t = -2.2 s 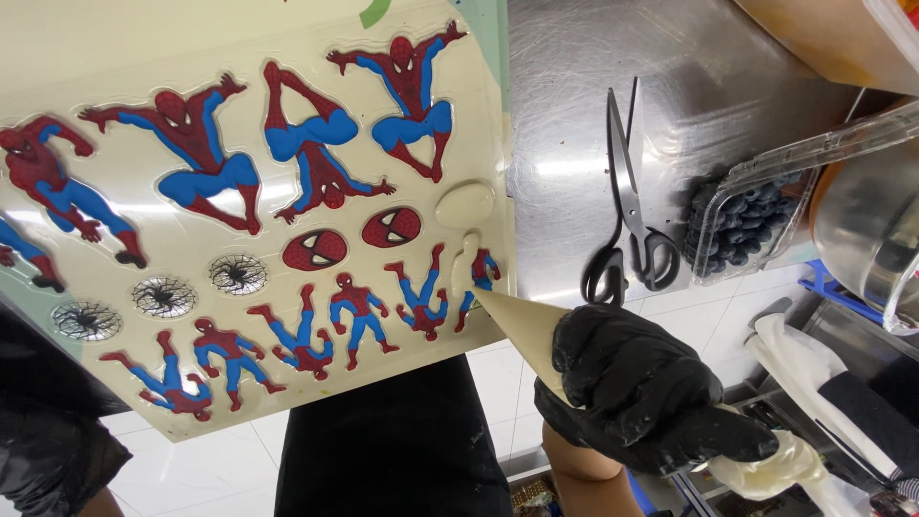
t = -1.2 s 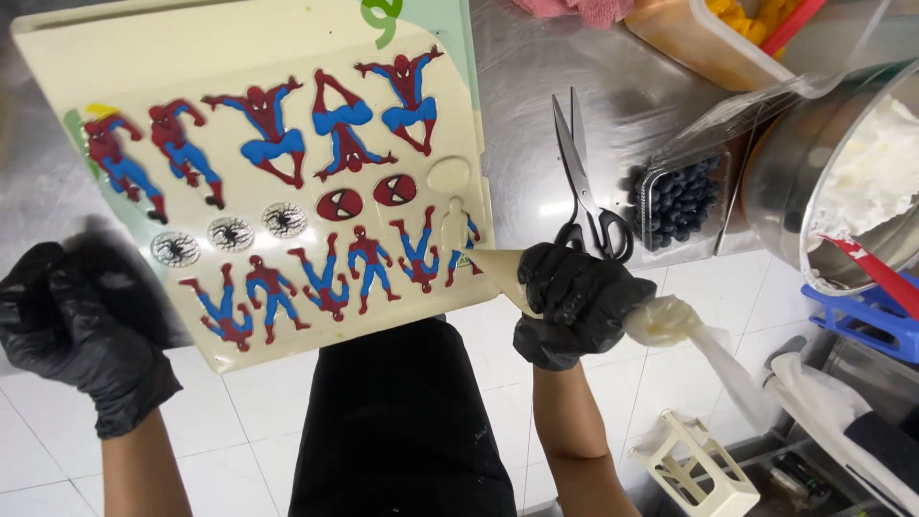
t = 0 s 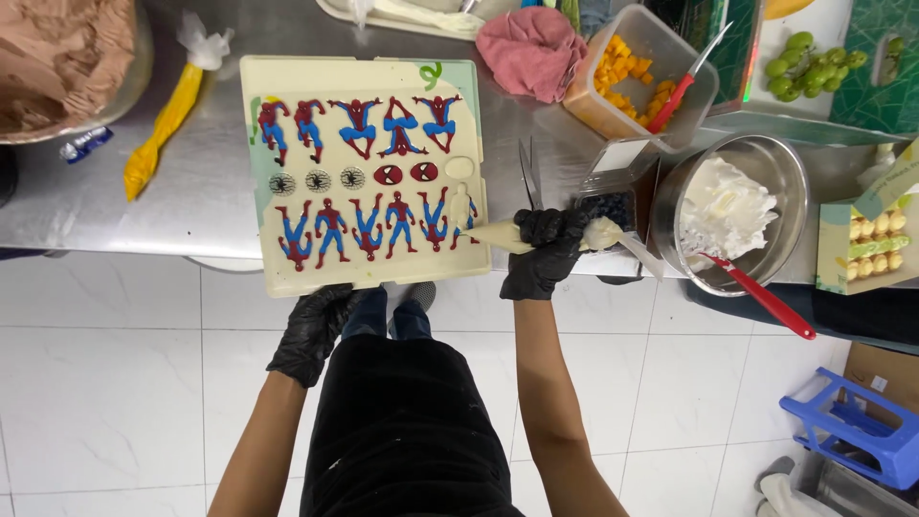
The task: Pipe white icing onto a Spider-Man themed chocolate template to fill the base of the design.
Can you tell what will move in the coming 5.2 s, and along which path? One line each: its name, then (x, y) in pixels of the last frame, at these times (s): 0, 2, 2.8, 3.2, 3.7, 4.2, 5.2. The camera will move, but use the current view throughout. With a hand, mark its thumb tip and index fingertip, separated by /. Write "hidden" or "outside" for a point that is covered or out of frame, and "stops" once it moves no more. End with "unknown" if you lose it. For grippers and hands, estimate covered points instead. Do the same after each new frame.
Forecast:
cream board with Spider-Man chocolate template: (365, 172) outside outside outside outside outside outside
white icing piping bag: (546, 231) (670, 163) (673, 151) (664, 156) (653, 163) (645, 164) (651, 154)
left hand: (340, 289)/(340, 273) (382, 50)/(377, 6) (308, 28)/outside (284, 43)/(297, 5) (260, 50)/(283, 17) (230, 56)/(265, 25) (245, 100)/(290, 79)
right hand: (579, 218)/(559, 237) (643, 150)/(650, 145) (643, 141)/(653, 134) (635, 148)/(643, 140) (688, 138)/(666, 135) (681, 137)/(664, 135) (627, 141)/(632, 140)

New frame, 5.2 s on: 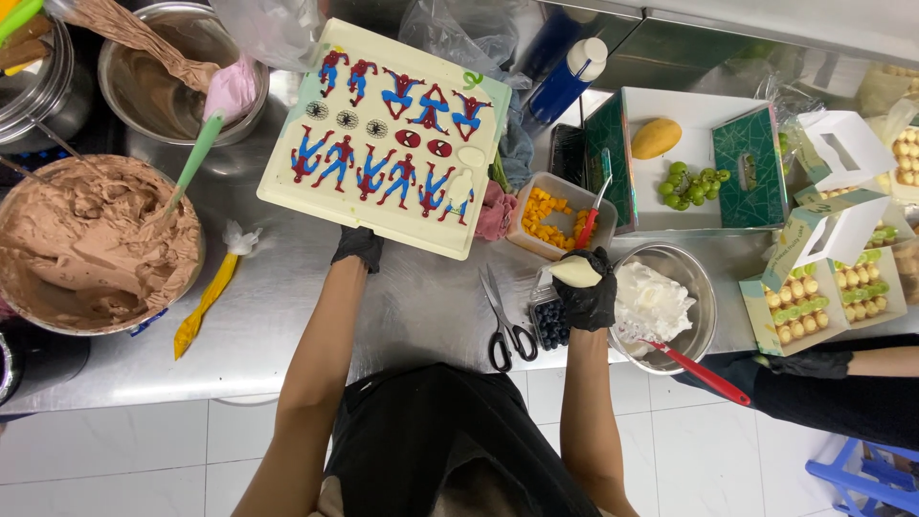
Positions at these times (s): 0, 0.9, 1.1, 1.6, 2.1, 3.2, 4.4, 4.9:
cream board with Spider-Man chocolate template: (388, 138) (396, 253) (399, 258) (395, 266) (400, 274) (373, 290) stops
white icing piping bag: (579, 273) (576, 296) (576, 297) (570, 295) (576, 289) (507, 333) (491, 358) (499, 352)
left hand: (274, 284)/(305, 261) (301, 346)/(333, 324) (328, 352)/(358, 330) (371, 340)/(400, 319) (403, 390)/(400, 360) (395, 381)/(385, 361) stops
right hand: (559, 266)/(563, 263) (594, 276)/(582, 276) (597, 269)/(589, 283) (589, 263)/(596, 282) (596, 262)/(590, 274) (530, 311)/(511, 338) (498, 340)/(488, 360) (511, 334)/(498, 353)

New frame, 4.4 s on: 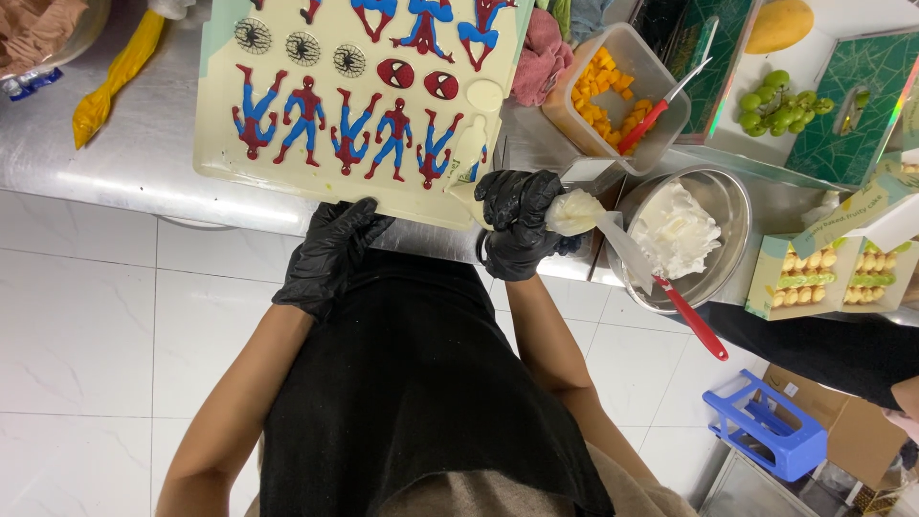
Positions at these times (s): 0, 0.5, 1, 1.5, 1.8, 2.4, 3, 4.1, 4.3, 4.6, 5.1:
white icing piping bag: (523, 205) (533, 202) (545, 184) (551, 184) (551, 182) (555, 173) (561, 162) (562, 167) (567, 165) (570, 144) (558, 165)
right hand: (544, 182)/(515, 208) (562, 181)/(529, 204) (585, 163)/(542, 190) (585, 161)/(545, 190) (586, 158)/(546, 188) (593, 146)/(550, 178) (596, 135)/(561, 162) (601, 139)/(563, 168) (608, 138)/(567, 169) (606, 112)/(567, 146) (601, 134)/(562, 168)

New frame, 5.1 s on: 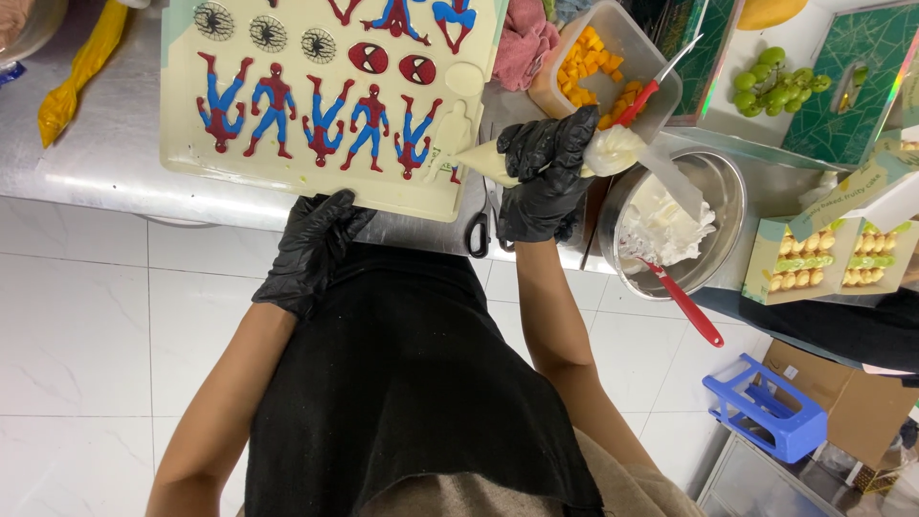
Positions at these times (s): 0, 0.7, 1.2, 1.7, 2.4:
white icing piping bag: (543, 155) (533, 181) (539, 182) (554, 172) (620, 153)
right hand: (586, 121)/(548, 158) (564, 150)/(531, 182) (574, 152)/(537, 191) (623, 135)/(587, 171) (676, 108)/(668, 142)

